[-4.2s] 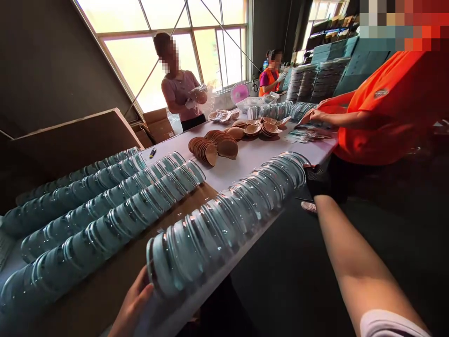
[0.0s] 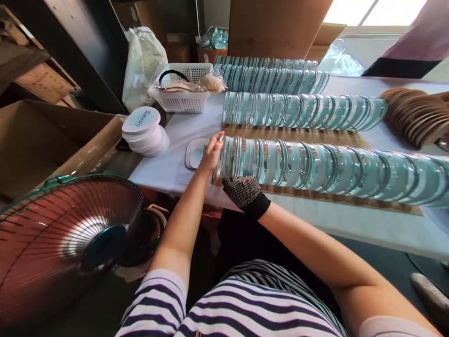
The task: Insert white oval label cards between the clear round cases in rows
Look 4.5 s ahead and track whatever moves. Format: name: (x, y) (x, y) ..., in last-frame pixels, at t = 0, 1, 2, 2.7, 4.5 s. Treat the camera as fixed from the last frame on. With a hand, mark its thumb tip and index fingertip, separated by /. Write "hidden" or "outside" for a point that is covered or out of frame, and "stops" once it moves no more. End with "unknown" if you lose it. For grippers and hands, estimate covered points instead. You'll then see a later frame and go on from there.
left hand: (221, 140)/(224, 133) (245, 152)/(246, 141) (266, 157)/(268, 145) (264, 154)/(265, 143) (313, 173)/(313, 152)
right hand: (227, 182)/(226, 183) (248, 142)/(249, 139) (267, 143)/(265, 143) (264, 196)/(261, 193) (309, 144)/(305, 146)

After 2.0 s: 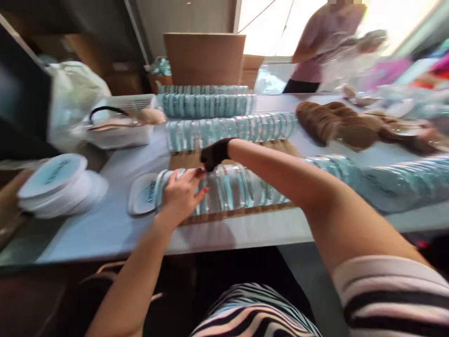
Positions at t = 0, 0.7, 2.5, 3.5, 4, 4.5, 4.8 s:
left hand: (206, 187)/(207, 173) (204, 185)/(204, 172) (250, 192)/(246, 171) stops
right hand: (209, 169)/(209, 168) (218, 222)/(217, 218) (245, 162)/(244, 164) unknown

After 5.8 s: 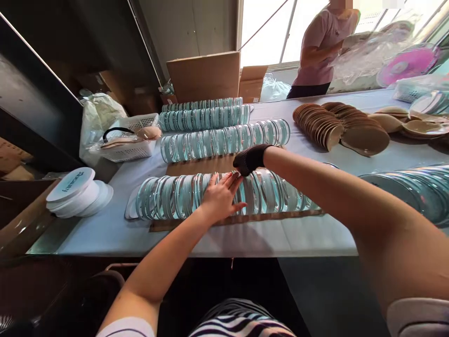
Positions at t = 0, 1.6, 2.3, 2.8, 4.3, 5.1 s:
left hand: (245, 202)/(241, 177) (263, 201)/(256, 176) (265, 201)/(260, 175) (282, 201)/(276, 174) (306, 201)/(298, 175) (305, 203)/(297, 176)

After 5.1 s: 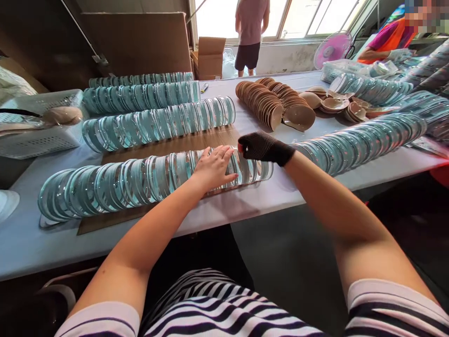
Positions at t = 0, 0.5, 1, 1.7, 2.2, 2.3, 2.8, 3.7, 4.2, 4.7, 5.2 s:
stack of white oval label cards: (44, 220) (44, 220) (44, 220) (44, 220) (44, 220) (44, 220) (55, 200) (31, 200) outside (166, 183) (229, 172)
left hand: (237, 173)/(233, 149) (241, 171)/(239, 147) (254, 172)/(252, 148) (251, 170)/(257, 145) (15, 219)/(23, 206) (20, 217)/(31, 204) (38, 207)/(39, 195) (29, 206)/(34, 209) outside/(4, 260) unknown
right hand: (244, 155)/(238, 155) (257, 167)/(253, 163) (253, 139)/(250, 142) (266, 190)/(267, 193) (207, 212)/(208, 215) (176, 223)/(175, 227) (52, 243)/(55, 216) (47, 247)/(38, 227) (18, 246)/(34, 237) (192, 199)/(197, 175) (242, 183)/(247, 175)

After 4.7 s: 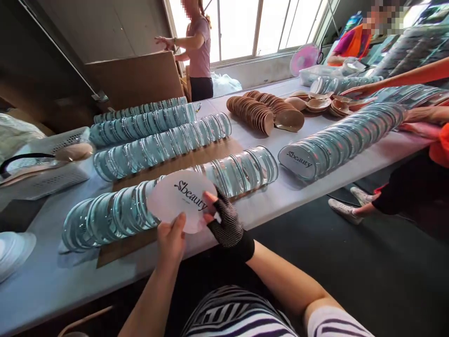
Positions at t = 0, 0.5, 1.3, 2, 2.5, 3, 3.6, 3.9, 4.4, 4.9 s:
stack of white oval label cards: (182, 200) (238, 180) (248, 176) (250, 187) (249, 188) (248, 189) (248, 187) (245, 186) (235, 187) (236, 190)
white oval label card: hidden hidden hidden hidden hidden hidden (253, 186) (253, 184) (254, 182) (265, 173)
right hand: (208, 212)/(209, 188) (251, 189)/(254, 181) (263, 193)/(265, 178) (266, 183)/(252, 185) (265, 183)/(253, 185) (264, 185)/(255, 187) (268, 183)/(259, 178) (268, 186)/(271, 172) (266, 187)/(266, 176) (273, 181)/(273, 178)

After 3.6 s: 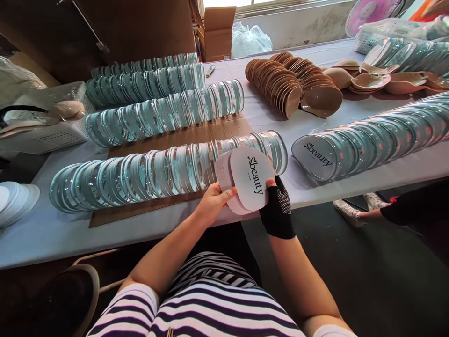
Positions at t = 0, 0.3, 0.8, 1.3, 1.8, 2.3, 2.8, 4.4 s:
stack of white oval label cards: (244, 180) (241, 178) (229, 177) (230, 180) (227, 180) (272, 93) (267, 109) (278, 110)
white oval label card: (252, 178) (252, 176) (254, 174) (270, 166) (267, 167) (310, 176) (280, 168) hidden
left hand: (237, 188)/(241, 187) (232, 187)/(232, 194) (229, 188)/(230, 191) (230, 190)/(233, 190) (234, 192)/(232, 198) (255, 100)/(257, 97) (260, 115)/(260, 109) (272, 121)/(273, 117)
right hand: (270, 178)/(263, 169) (269, 182)/(278, 165) (266, 183)/(270, 169) (277, 176)/(279, 173) (277, 178)/(279, 176) (326, 184)/(328, 180) (285, 162)/(291, 157) unknown

